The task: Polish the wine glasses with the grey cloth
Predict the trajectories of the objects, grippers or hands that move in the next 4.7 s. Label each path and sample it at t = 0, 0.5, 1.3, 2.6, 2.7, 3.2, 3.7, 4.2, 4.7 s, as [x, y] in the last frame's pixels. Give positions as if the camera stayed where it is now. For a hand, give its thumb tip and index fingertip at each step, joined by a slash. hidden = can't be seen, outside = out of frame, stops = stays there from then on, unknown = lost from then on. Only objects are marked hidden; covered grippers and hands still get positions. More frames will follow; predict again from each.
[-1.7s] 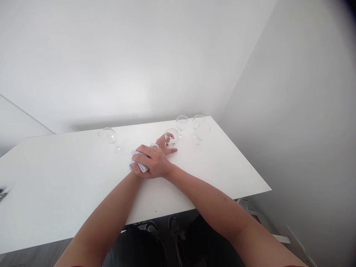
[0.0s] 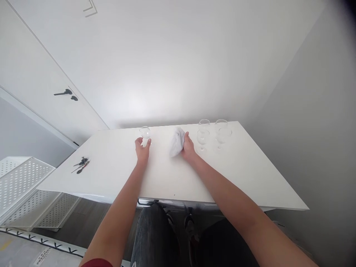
grey cloth: [177, 142] [178, 133] [170, 143] [169, 145] [170, 146] [172, 138] [172, 143] [167, 135] [169, 140]
clear wine glass: [145, 136] [161, 140] [165, 145] [166, 147] [167, 147] [165, 143] [168, 146] [164, 143] [166, 139]
left hand: [150, 140]/[143, 138] [165, 145]/[159, 137] [170, 149]/[166, 144] [171, 152]/[166, 144] [171, 151]/[166, 143] [168, 146]/[163, 139] [170, 149]/[169, 149] [162, 146]/[165, 142] [166, 144]/[167, 144]
right hand: [187, 132]/[180, 134] [179, 134]/[176, 133] [172, 141]/[170, 133] [173, 142]/[168, 141] [173, 141]/[168, 141] [173, 138]/[176, 132] [172, 139]/[171, 142] [165, 145]/[161, 134] [175, 134]/[167, 137]

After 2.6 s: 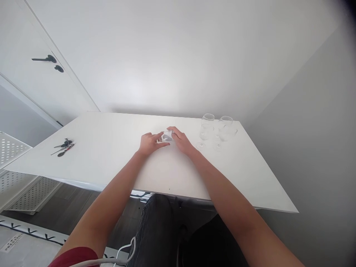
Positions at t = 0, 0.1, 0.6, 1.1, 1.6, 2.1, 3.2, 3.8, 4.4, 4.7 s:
grey cloth: [168, 136] [169, 138] [172, 130] [172, 135] [167, 125] [169, 131] [159, 148] [174, 128] [163, 148] [162, 142]
clear wine glass: [164, 138] [165, 139] [164, 133] [167, 137] [163, 133] [165, 130] [157, 132] stops
left hand: [169, 144]/[164, 136] [168, 144]/[163, 135] [166, 137]/[161, 129] [168, 141]/[167, 141] [159, 137]/[163, 133] [165, 135]/[165, 135] [155, 128]/[161, 124] [152, 125]/[156, 122] stops
right hand: [173, 134]/[167, 132] [173, 133]/[168, 132] [174, 129]/[177, 123] [172, 131]/[170, 133] [164, 136]/[160, 124] [176, 125]/[166, 128] [161, 134]/[161, 144] [177, 129]/[178, 133] [159, 139]/[159, 144] [158, 139]/[160, 142]

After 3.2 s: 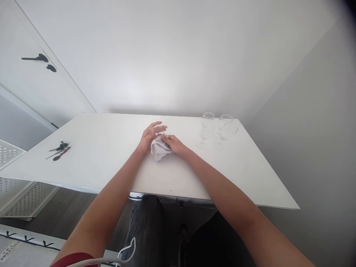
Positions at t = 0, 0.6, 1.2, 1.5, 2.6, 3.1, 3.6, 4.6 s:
grey cloth: [160, 148] [174, 127] [164, 148] [162, 142] [161, 151] [160, 148] [160, 148] [178, 131]
left hand: [155, 128]/[161, 124] [151, 125]/[155, 122] [148, 127]/[153, 119] [151, 126]/[154, 119] [154, 127]/[159, 124] [156, 129]/[161, 125] [154, 131]/[158, 126] [162, 134]/[156, 125]
right hand: [161, 134]/[161, 144] [177, 129]/[178, 132] [159, 139]/[159, 144] [158, 139]/[161, 142] [157, 140]/[159, 146] [155, 145]/[158, 146] [155, 149]/[158, 148] [174, 129]/[176, 133]

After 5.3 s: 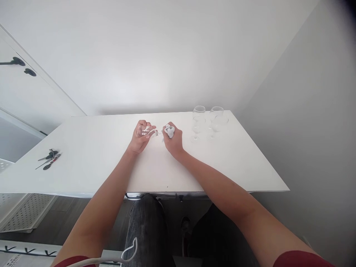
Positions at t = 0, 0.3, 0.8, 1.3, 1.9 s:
grey cloth: [169, 131] [169, 143] [168, 129] [157, 146] [178, 158]
clear wine glass: [148, 132] [148, 134] [145, 128] [148, 128] [179, 139]
left hand: [151, 136]/[146, 126] [152, 140]/[145, 128] [144, 127]/[139, 121] [151, 131]/[145, 122] [145, 126]/[154, 130]
right hand: [163, 128]/[167, 134] [164, 131]/[164, 136] [170, 131]/[167, 129] [160, 149]/[154, 146] [178, 161]/[173, 151]

